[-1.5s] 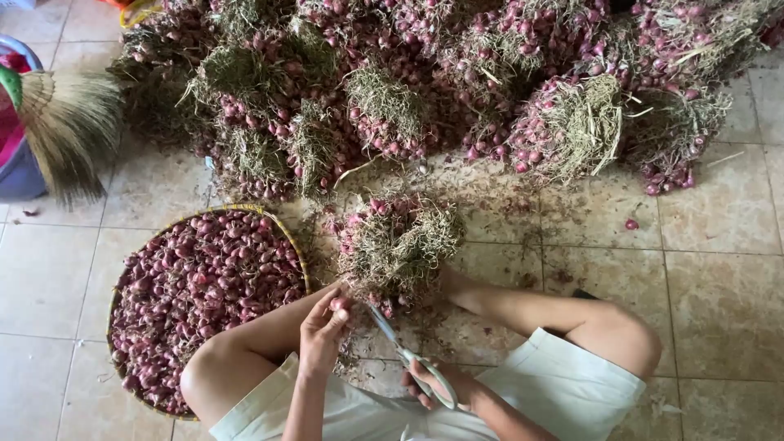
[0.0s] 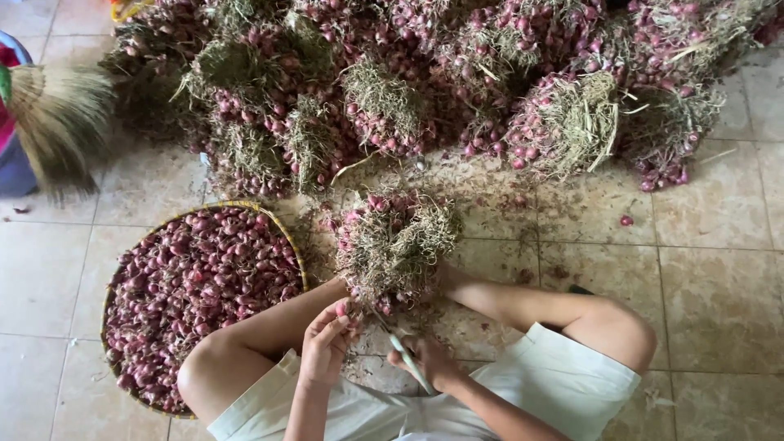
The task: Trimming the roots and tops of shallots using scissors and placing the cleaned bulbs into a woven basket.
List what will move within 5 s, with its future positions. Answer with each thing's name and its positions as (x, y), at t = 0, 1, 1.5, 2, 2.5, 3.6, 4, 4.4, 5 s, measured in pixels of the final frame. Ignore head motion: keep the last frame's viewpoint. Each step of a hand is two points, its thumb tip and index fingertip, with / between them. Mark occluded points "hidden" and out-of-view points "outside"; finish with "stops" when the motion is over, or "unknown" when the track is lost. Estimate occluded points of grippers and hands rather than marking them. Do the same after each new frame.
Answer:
scissors with pale green handles: (398, 345) (446, 327) (444, 347) (413, 345) (448, 333) (433, 347) (402, 331) (429, 329) (444, 337)
left hand: (347, 318)/(347, 307) (366, 311)/(363, 296) (366, 309)/(357, 295) (364, 324)/(353, 318) (373, 292)/(359, 284) (370, 305)/(361, 292) (369, 313)/(370, 316) (308, 325)/(312, 315) (390, 312)/(381, 296)
right hand: (387, 356)/(395, 365) (440, 335)/(442, 348) (448, 357)/(449, 378) (424, 346)/(416, 361) (448, 340)/(452, 362) (431, 360)/(441, 371) (405, 338)/(404, 350) (434, 338)/(428, 350) (457, 342)/(452, 362)

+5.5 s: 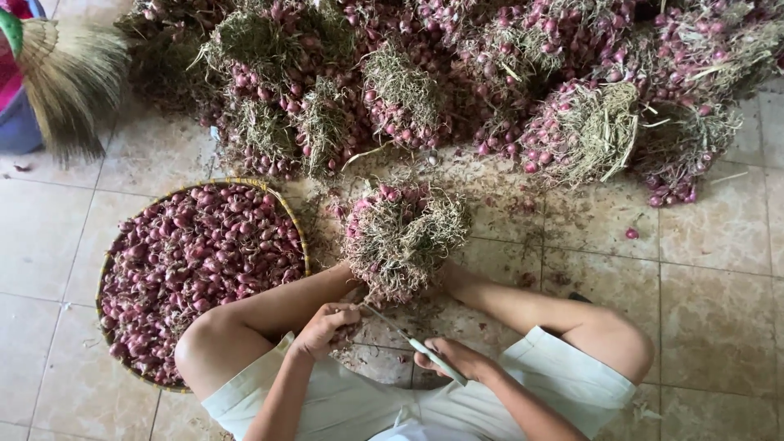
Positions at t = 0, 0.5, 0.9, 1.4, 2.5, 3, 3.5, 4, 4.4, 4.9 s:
scissors with pale green handles: (414, 343) (424, 322) (413, 320) (434, 316) (406, 309) (405, 303) (453, 290) (422, 305) (421, 307) (443, 313)
left hand: (360, 316)/(355, 325) (348, 321)/(362, 318) (311, 301)/(317, 299) (292, 285)/(292, 278) (369, 284)/(365, 282) (373, 328)/(374, 321) (365, 334)/(365, 315) (387, 329)/(394, 323) (330, 301)/(338, 291) (384, 279)/(378, 283)
right hand: (424, 351)/(430, 356) (423, 335)/(422, 346) (400, 348)/(413, 347) (424, 338)/(438, 342) (400, 321)/(407, 338) (385, 336)/(398, 329) (428, 313)/(432, 311) (403, 328)/(417, 325) (428, 329)/(436, 332) (438, 334)/(448, 334)

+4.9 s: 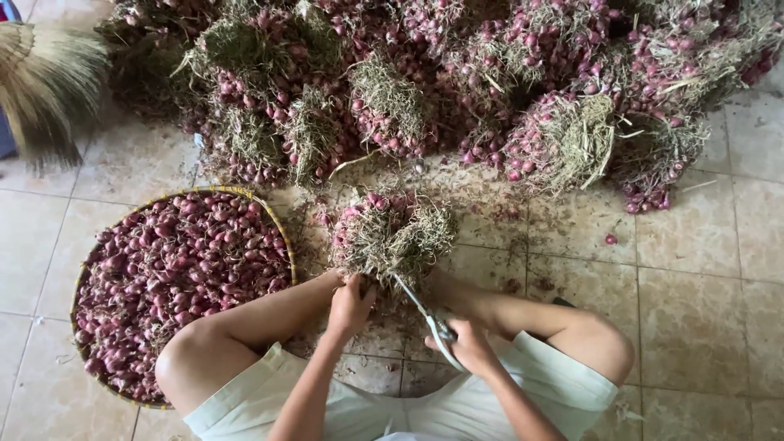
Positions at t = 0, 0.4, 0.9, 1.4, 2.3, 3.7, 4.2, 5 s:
scissors with pale green handles: (431, 321) (405, 343) (401, 349) (389, 356) (422, 328) (418, 321) (416, 346) (404, 342)
left hand: (372, 287)/(366, 292) (362, 316)/(348, 317) (349, 318)/(356, 314) (348, 329)/(347, 334) (366, 294)/(355, 287) (348, 302)/(347, 293) (358, 302)/(353, 303) (347, 328)/(348, 337)
right hand: (426, 342)/(436, 342) (404, 361)/(413, 367) (406, 359)/(409, 366) (394, 363)/(386, 372) (436, 337)/(423, 352) (413, 328)/(422, 347) (411, 358)/(422, 369) (403, 353)/(409, 363)

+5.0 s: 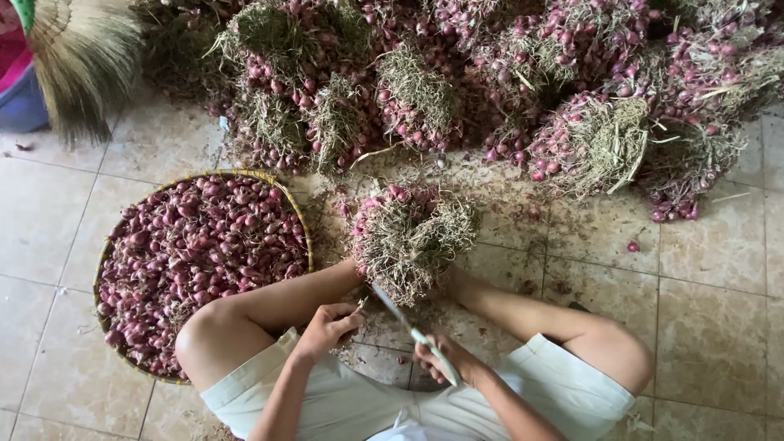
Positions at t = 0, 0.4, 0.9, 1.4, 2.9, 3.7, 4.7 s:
scissors with pale green handles: (418, 336) (402, 347) (410, 324) (436, 304) (431, 327) (400, 306) (430, 302)
left hand: (364, 317)/(364, 326) (365, 321)/(353, 336) (239, 269)/(235, 269) (373, 249)/(363, 220) (380, 242)/(374, 223) (370, 272)/(367, 262) (360, 254)/(360, 236)
right hand: (417, 346)/(422, 357) (406, 362)/(409, 368) (413, 333)/(408, 346) (431, 308)/(433, 326) (431, 337)/(429, 354) (399, 311)/(393, 335) (428, 310)/(427, 334)

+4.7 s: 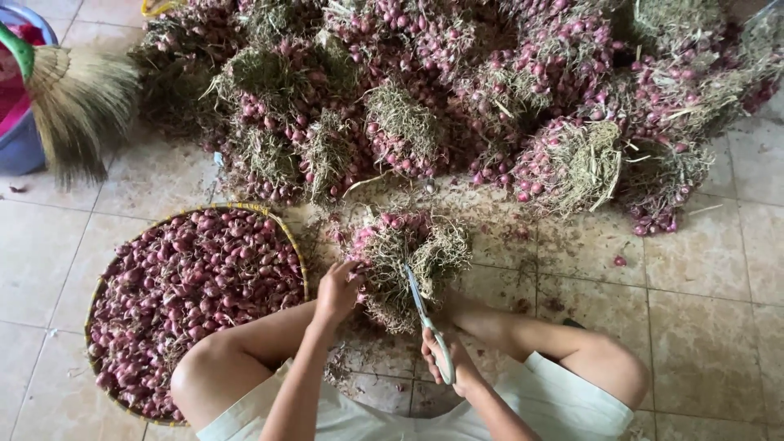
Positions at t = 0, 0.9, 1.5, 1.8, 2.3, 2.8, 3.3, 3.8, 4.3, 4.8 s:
scissors with pale green handles: (426, 322) (403, 329) (419, 346) (406, 321) (406, 331) (390, 335) (425, 320) (425, 329) (436, 337) (430, 339)
left hand: (356, 278)/(355, 260) (374, 284)/(369, 274) (368, 265)/(367, 254) (370, 270)/(368, 262) (358, 278)/(360, 256) (362, 300)/(363, 292) (261, 285)/(255, 280) (362, 238)/(372, 216) (370, 281)/(372, 265) (358, 269)/(359, 258)
right hand: (425, 330)/(425, 355) (403, 339)/(401, 362) (413, 358)/(419, 376) (402, 327)/(398, 352) (403, 343)/(404, 357) (386, 352)/(388, 354) (418, 327)/(423, 347) (422, 335)/(423, 360) (430, 343)/(436, 367) (425, 346)/(430, 368)

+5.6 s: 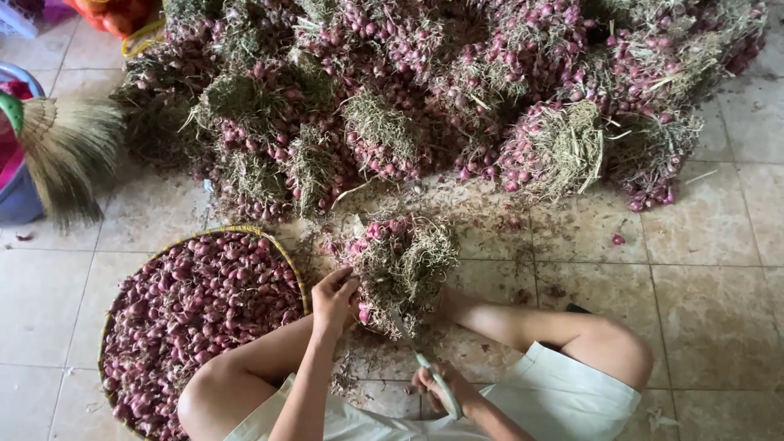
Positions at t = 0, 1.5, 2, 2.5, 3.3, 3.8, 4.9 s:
scissors with pale green handles: (421, 359) (419, 334) (409, 354) (386, 331) (420, 337) (420, 368) (419, 331)
left hand: (356, 281)/(351, 267) (362, 294)/(357, 276) (347, 284)/(350, 276) (347, 294)/(350, 306) (368, 317)/(351, 288) (354, 304)/(352, 302) (344, 308)/(346, 303)
right hand: (420, 369)/(417, 386) (415, 342)/(419, 360) (403, 360)/(411, 376) (378, 339)/(390, 359) (417, 346)/(422, 366) (416, 376)/(427, 394) (419, 339)/(422, 362)

